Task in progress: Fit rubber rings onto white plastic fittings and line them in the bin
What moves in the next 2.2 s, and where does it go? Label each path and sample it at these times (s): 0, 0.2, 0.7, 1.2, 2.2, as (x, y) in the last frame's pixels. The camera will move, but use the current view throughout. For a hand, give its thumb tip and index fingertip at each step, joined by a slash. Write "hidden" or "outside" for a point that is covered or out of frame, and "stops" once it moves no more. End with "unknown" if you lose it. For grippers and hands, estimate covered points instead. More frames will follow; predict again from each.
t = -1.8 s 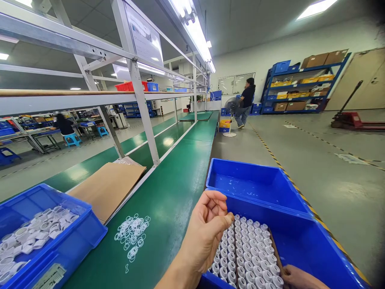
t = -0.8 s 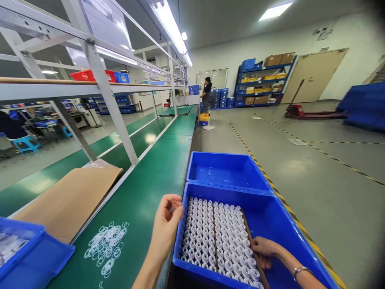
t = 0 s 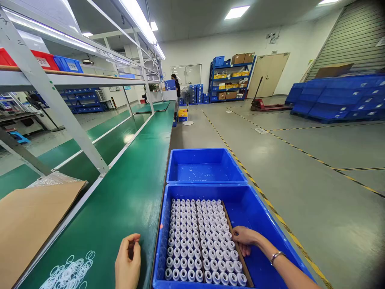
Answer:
right hand: (229, 239)/(234, 245) (229, 238)/(233, 244) (229, 235)/(233, 242) (229, 235)/(233, 242) (236, 235)/(232, 236)

